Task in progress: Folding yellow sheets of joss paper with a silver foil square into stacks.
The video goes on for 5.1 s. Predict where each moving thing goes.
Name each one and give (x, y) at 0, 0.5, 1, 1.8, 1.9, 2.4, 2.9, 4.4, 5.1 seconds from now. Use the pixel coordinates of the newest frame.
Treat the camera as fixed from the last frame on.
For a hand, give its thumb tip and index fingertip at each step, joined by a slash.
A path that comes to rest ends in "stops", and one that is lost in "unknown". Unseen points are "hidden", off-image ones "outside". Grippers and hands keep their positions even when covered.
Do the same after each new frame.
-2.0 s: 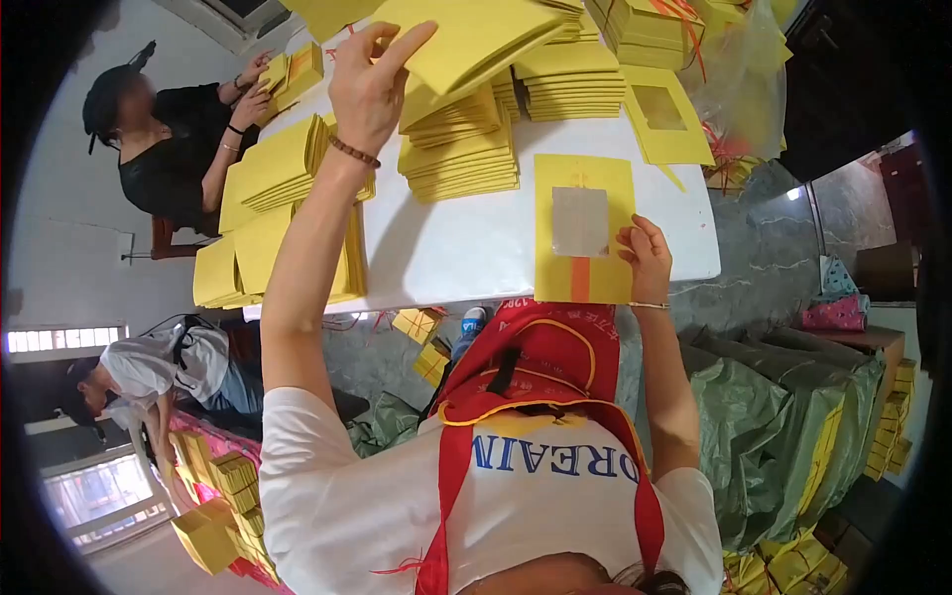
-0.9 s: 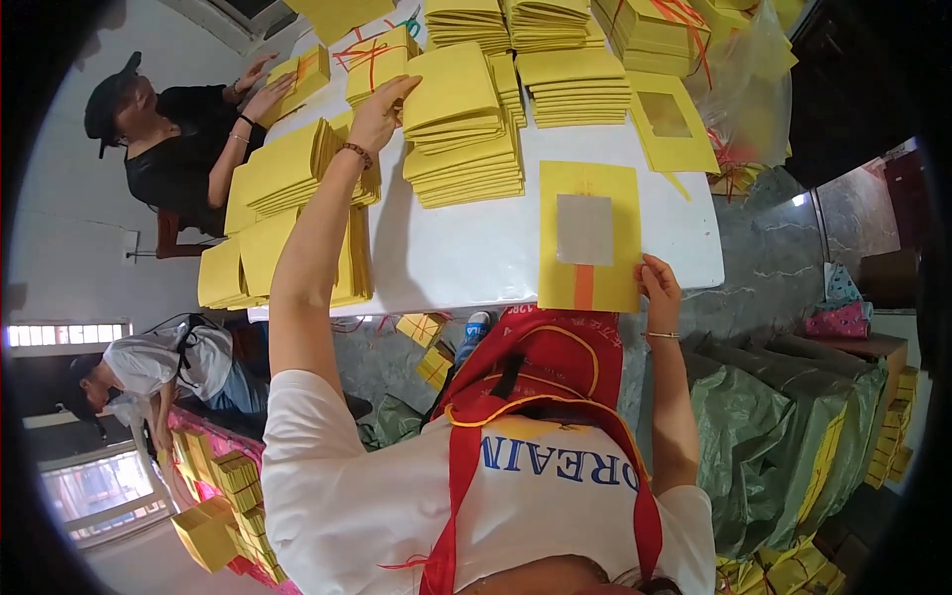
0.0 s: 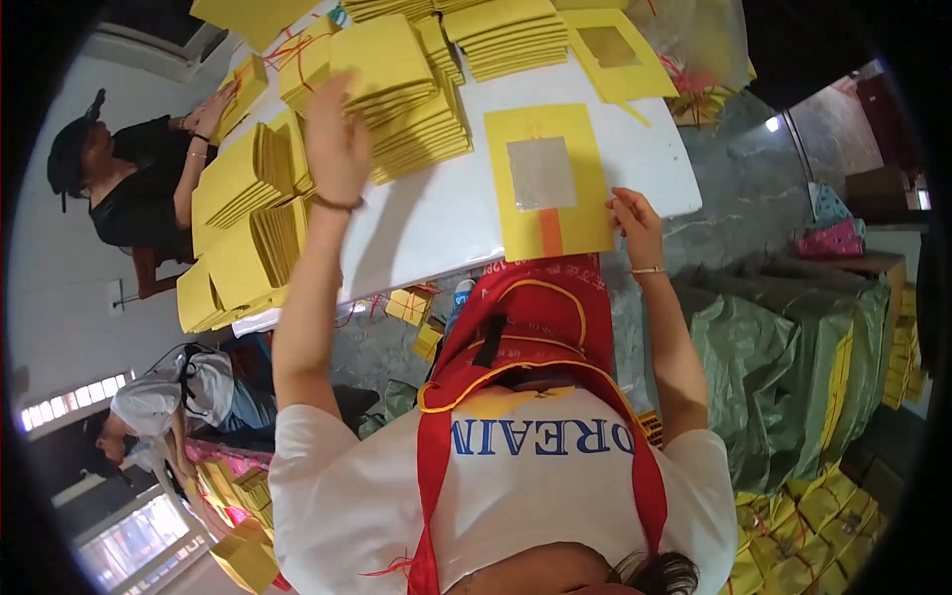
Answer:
left hand: (357, 121)/(353, 80) (535, 250)/(538, 224) (532, 232)/(529, 230) (527, 230)/(528, 230) (526, 229)/(527, 230) (542, 257)/(549, 225) (535, 260)/(555, 241) (534, 257)/(554, 233) (531, 254)/(551, 230)

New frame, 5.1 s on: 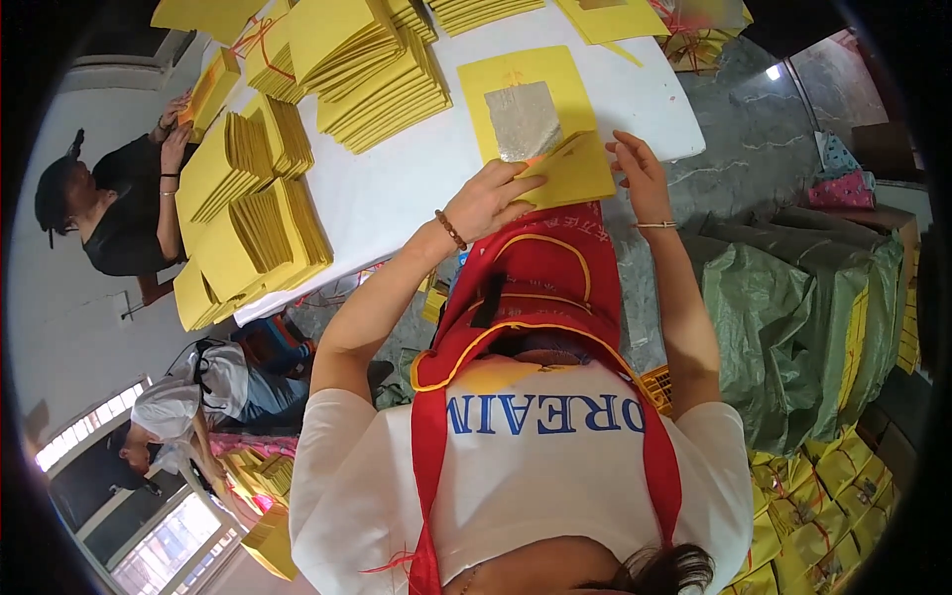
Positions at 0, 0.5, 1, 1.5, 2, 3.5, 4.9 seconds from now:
yellow joss paper sheets with silver foil square: (527, 123) (529, 125) (527, 123) (526, 122) (524, 119) (541, 149) (537, 135)
left hand: (526, 207)/(544, 180) (519, 205)/(551, 192) (530, 207)/(546, 178) (528, 208)/(543, 177) (514, 193)/(524, 179) (511, 195)/(518, 166) (495, 146)/(481, 128)
right hand: (619, 145)/(611, 131) (604, 149)/(595, 137) (606, 158)/(604, 139) (609, 154)/(606, 138) (616, 146)/(608, 136) (616, 172)/(613, 147) (578, 150)/(583, 126)

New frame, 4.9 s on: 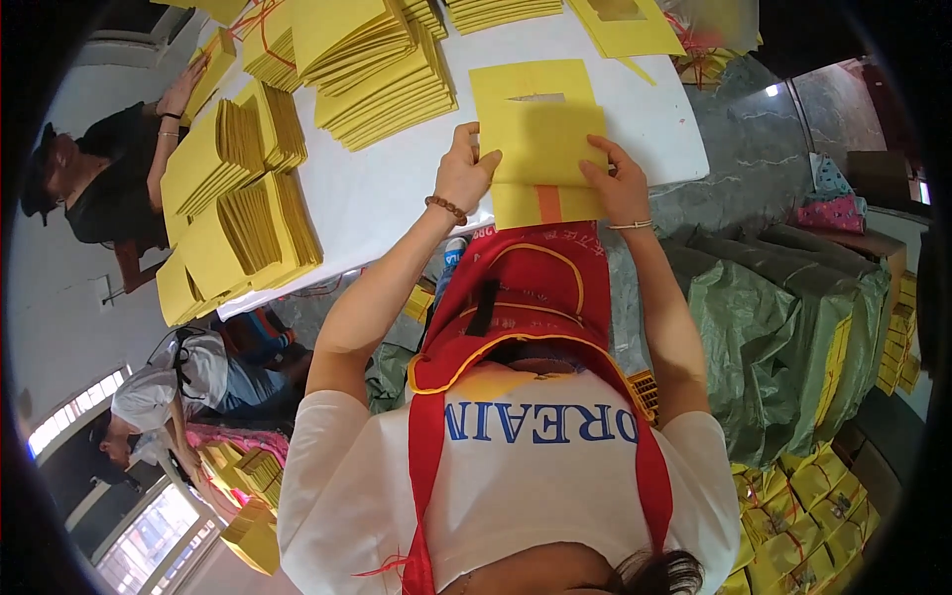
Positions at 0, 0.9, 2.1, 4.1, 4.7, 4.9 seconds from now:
yellow joss paper sheets with silver foil square: (541, 144) (550, 144) (548, 142) (556, 170) (460, 111) outside
left hand: (496, 153)/(483, 132) (511, 153)/(499, 114) (531, 149)/(534, 124) (484, 187)/(498, 146) (413, 146)/(410, 114) (323, 42)/(319, 25)
right hand: (582, 164)/(588, 140) (582, 164)/(588, 146) (544, 176)/(553, 138) (575, 182)/(564, 123) (495, 127)/(497, 70) (484, 73)/(490, 22)

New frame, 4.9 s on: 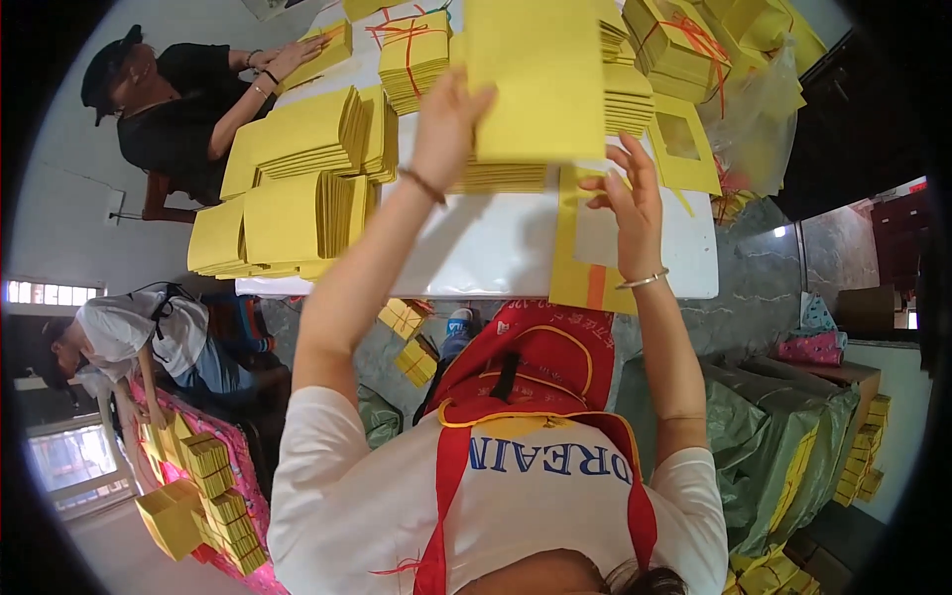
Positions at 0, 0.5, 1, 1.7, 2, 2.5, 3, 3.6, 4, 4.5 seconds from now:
yellow joss paper sheets with silver foil square: (535, 77) (496, 76) hidden hidden hidden hidden hidden hidden hidden hidden
stack of folded yellow joss paper: (492, 109) (492, 109) (490, 96) (518, 116) (514, 174) (499, 221) (484, 243) (494, 239) (513, 225) (462, 203)
left hand: (491, 94)/(487, 77) (463, 81)/(445, 64) (471, 84)/(475, 92) (493, 130)/(485, 111) (501, 204)/(487, 179) (436, 261)/(420, 187) (463, 281)/(444, 226) (465, 261)/(441, 222) (441, 265)/(420, 201) (466, 250)/(437, 202)
right hand: (605, 177)/(615, 140) (531, 117)/(538, 86) (514, 126)/(528, 98) (553, 160)/(553, 139) (531, 226)/(569, 189) (527, 262)/(545, 200) (509, 284)/(536, 205) (520, 251)/(523, 222) (546, 248)/(539, 226) (570, 213)/(568, 176)

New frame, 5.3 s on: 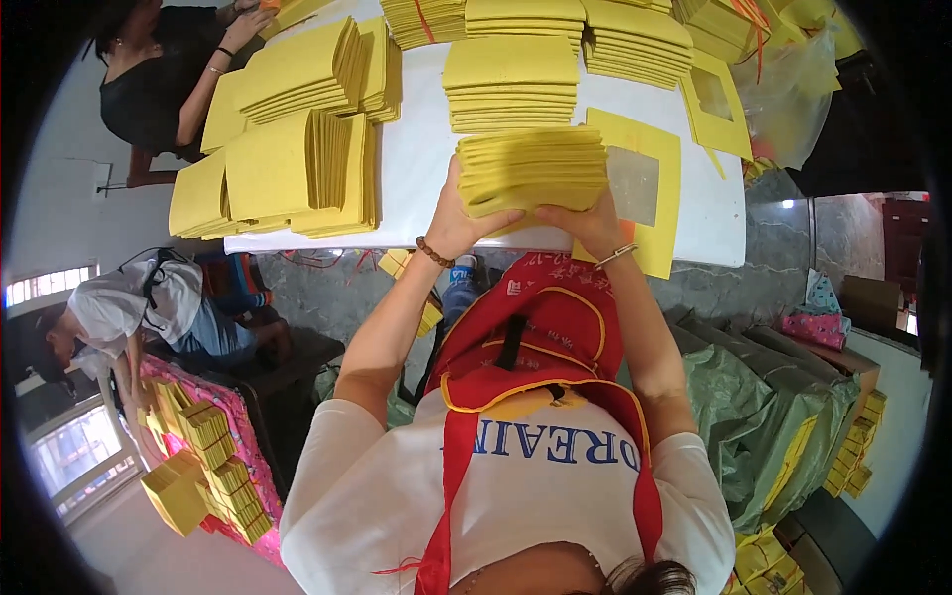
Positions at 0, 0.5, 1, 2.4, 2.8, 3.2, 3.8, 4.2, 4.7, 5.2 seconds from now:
stack of folded yellow joss paper: (531, 176) (537, 170) (528, 177) (530, 175) (527, 171) (527, 174) (492, 184) (492, 187) (498, 184) (502, 187)
left hand: (520, 216)/(493, 159) (525, 227)/(500, 154) (514, 234)/(452, 114) (519, 196)/(480, 137) (511, 226)/(482, 140) (518, 222)/(478, 154) (484, 217)/(448, 109) (463, 205)/(443, 153) (472, 217)/(449, 165) (465, 180)/(443, 152)
right hand: (535, 212)/(564, 135) (531, 211)/(556, 154) (526, 218)/(553, 161) (526, 214)/(553, 159) (523, 213)/(550, 158) (535, 212)/(547, 155) (516, 222)/(512, 153) (538, 226)/(591, 136) (526, 212)/(569, 137) (532, 188)/(569, 148)

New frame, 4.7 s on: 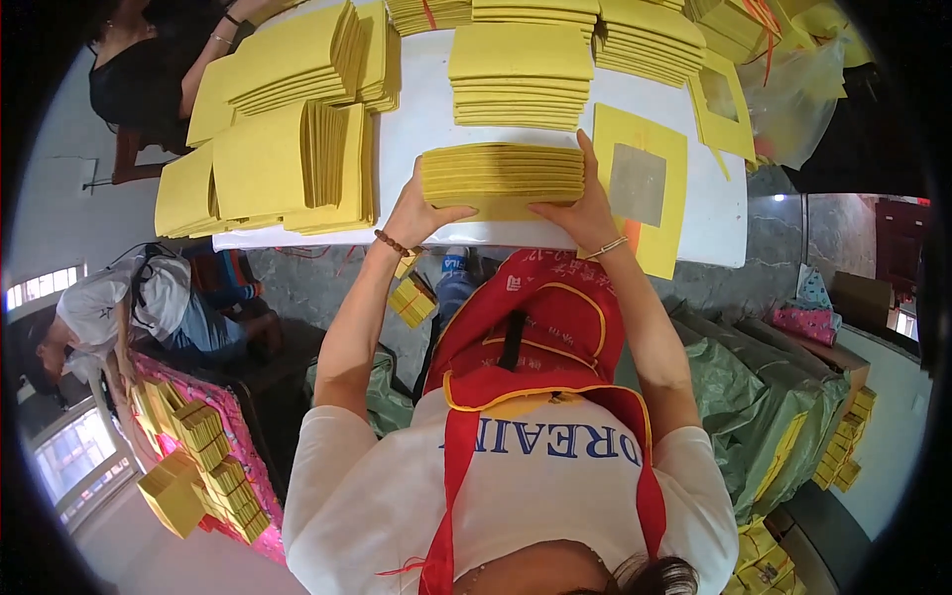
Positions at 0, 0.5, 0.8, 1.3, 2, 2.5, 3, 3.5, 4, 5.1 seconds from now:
left hand: (474, 214)/(450, 158) (468, 176)/(443, 145) (464, 162)/(446, 141) (464, 162)/(422, 122) (524, 209)/(526, 158) (523, 222)/(524, 164) (525, 218)/(525, 163) (531, 216)/(536, 163) (527, 271)/(546, 240) (599, 268)/(612, 224)
right hand: (531, 210)/(577, 133) (537, 186)/(574, 144) (530, 174)/(563, 136) (528, 172)/(561, 134) (527, 178)/(558, 136) (526, 179)/(559, 138) (549, 217)/(576, 165) (682, 256)/(689, 238) (680, 259)/(687, 243) (661, 255)/(673, 233)

